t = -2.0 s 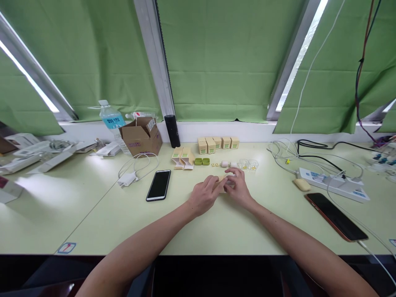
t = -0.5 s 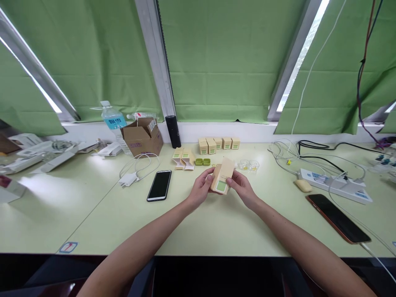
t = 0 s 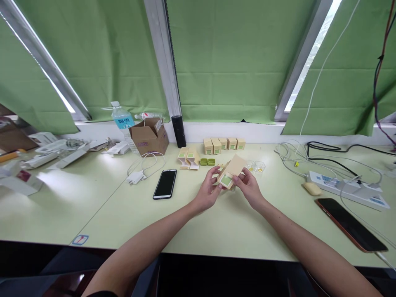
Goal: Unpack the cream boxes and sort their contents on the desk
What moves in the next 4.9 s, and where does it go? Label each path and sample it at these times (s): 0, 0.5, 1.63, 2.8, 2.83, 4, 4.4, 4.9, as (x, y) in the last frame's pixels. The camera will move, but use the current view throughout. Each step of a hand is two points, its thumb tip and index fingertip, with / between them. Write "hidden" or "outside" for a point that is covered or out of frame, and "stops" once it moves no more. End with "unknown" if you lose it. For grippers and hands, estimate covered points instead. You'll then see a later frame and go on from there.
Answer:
cream cardboard box: (231, 172) (228, 174) (228, 174) (204, 169) (201, 168) (191, 172) stops
left hand: (225, 184)/(221, 168) (226, 188)/(220, 172) (221, 183)/(219, 171) (200, 168)/(196, 172) (197, 167)/(192, 171) (184, 170)/(182, 167) (212, 181)/(212, 173) (229, 189)/(229, 172)
right hand: (233, 176)/(233, 168) (229, 181)/(230, 171) (232, 176)/(233, 170) (232, 176)/(233, 168) (232, 176)/(233, 169) (239, 172)/(238, 170) (238, 179)/(234, 177) (233, 179)/(231, 180)

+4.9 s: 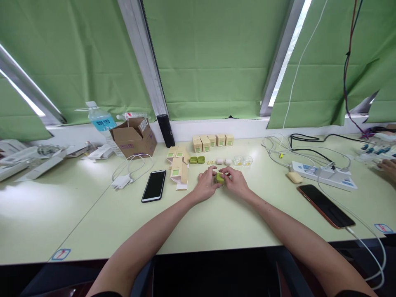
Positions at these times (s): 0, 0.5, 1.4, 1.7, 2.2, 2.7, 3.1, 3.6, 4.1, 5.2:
green plastic case: (220, 177) (220, 173) (208, 171) (208, 172) (210, 173) (210, 176) (211, 178) (212, 175) (212, 176) (209, 173)
clear plastic cover: (219, 181) (220, 178) (241, 168) stops
small white insert: hidden hidden hidden hidden (212, 178) (215, 180) (215, 181) (217, 177) (218, 175) (228, 167)
left hand: (220, 185)/(218, 169) (220, 183)/(218, 165) (210, 175)/(207, 167) (211, 175)/(206, 168) (213, 173)/(207, 175) (215, 178)/(214, 175) (215, 181)/(218, 179) (214, 180)/(216, 176) (216, 182)/(214, 176) (211, 178)/(208, 170)
right hand: (223, 176)/(221, 176) (223, 169)/(224, 171) (247, 169)/(242, 171) (248, 170)/(243, 171) (218, 182)/(215, 174) (217, 183)/(213, 175) (218, 184)/(212, 176) (217, 181)/(214, 175) (218, 179)/(215, 174) (231, 169)/(229, 166)

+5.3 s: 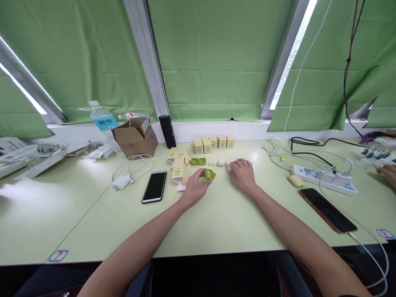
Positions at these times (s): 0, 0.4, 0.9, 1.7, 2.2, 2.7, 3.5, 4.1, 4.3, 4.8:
green plastic case: (210, 174) (210, 173) (216, 178) (217, 180) (217, 179) (217, 179) (215, 184) (206, 178) stops
left hand: (211, 180)/(209, 171) (212, 180)/(209, 169) (214, 181)/(215, 170) (217, 182)/(214, 182) (217, 179)/(216, 180) (217, 184)/(216, 172) (218, 190)/(219, 179) (206, 184)/(207, 175) (204, 185)/(206, 178) (205, 185)/(206, 179)
right hand: (232, 171)/(230, 166) (225, 175)/(227, 175) (218, 184)/(215, 171) (218, 185)/(215, 173) (219, 185)/(216, 173) (219, 184)/(216, 173) (219, 182)/(216, 185) (221, 170)/(219, 172) (217, 168)/(216, 172) (222, 184)/(220, 186)

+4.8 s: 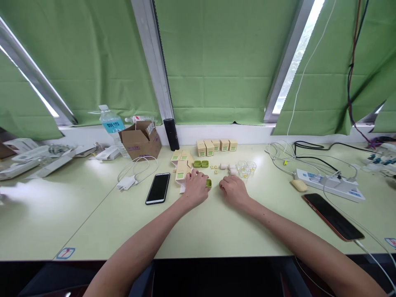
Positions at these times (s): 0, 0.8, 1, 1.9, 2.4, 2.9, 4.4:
green plastic case: (208, 183) (199, 173) (196, 171) stops
cream cardboard box: (233, 145) (233, 145) (233, 145) (233, 145) (233, 146) (227, 151) (215, 187)
left hand: (207, 188)/(209, 182) (195, 176)/(198, 173) (207, 189)/(211, 185) (214, 202)/(218, 192) (214, 202)/(218, 192) (210, 193)/(213, 183) (212, 195)/(215, 181)
right hand: (224, 187)/(222, 190) (220, 194)/(218, 197) (220, 195)/(219, 197) (237, 148)/(237, 142) (235, 150)/(233, 143) (231, 158)/(230, 147) (219, 189)/(220, 179)

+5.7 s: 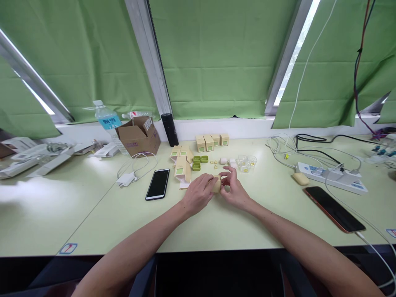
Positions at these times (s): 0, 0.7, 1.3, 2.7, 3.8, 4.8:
cream cardboard box: (216, 184) (216, 180) (215, 181) (205, 169) (223, 170) (221, 172)
green plastic case: hidden hidden hidden (225, 176) (223, 185) (223, 185)
clear plastic cover: hidden hidden hidden (223, 181) (222, 190) (222, 190)
left hand: (210, 189)/(220, 179) (209, 187)/(213, 178) (208, 187)/(217, 173) (204, 177)/(201, 161) (211, 182)/(211, 169) (214, 190)/(211, 173)
right hand: (220, 188)/(222, 169) (232, 179)/(224, 177) (225, 179)/(220, 176) (228, 174)/(228, 177) (228, 175)/(221, 170) (223, 177)/(221, 170)

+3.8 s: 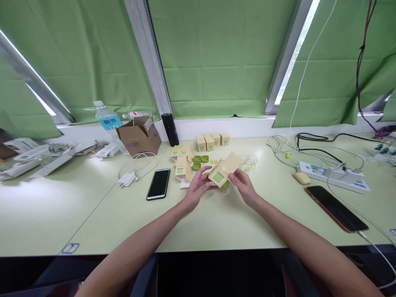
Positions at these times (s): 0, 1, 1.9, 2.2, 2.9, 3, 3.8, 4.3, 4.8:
cream cardboard box: (224, 170) (221, 172) (220, 175) (221, 178) (209, 171) (194, 163) (172, 173) stops
left hand: (211, 182)/(212, 169) (215, 190)/(212, 173) (221, 196)/(215, 173) (216, 184)/(217, 179) (204, 172)/(199, 176) (191, 165)/(188, 169) (170, 173)/(167, 172) (198, 179)/(200, 172) (221, 191)/(222, 175)
right hand: (229, 175)/(221, 170) (224, 177)/(221, 170) (221, 178)/(224, 173) (222, 178)/(226, 172) (227, 175)/(227, 173) (230, 173)/(228, 172) (229, 173)/(227, 172) (230, 173)/(228, 173) (225, 182)/(224, 182)

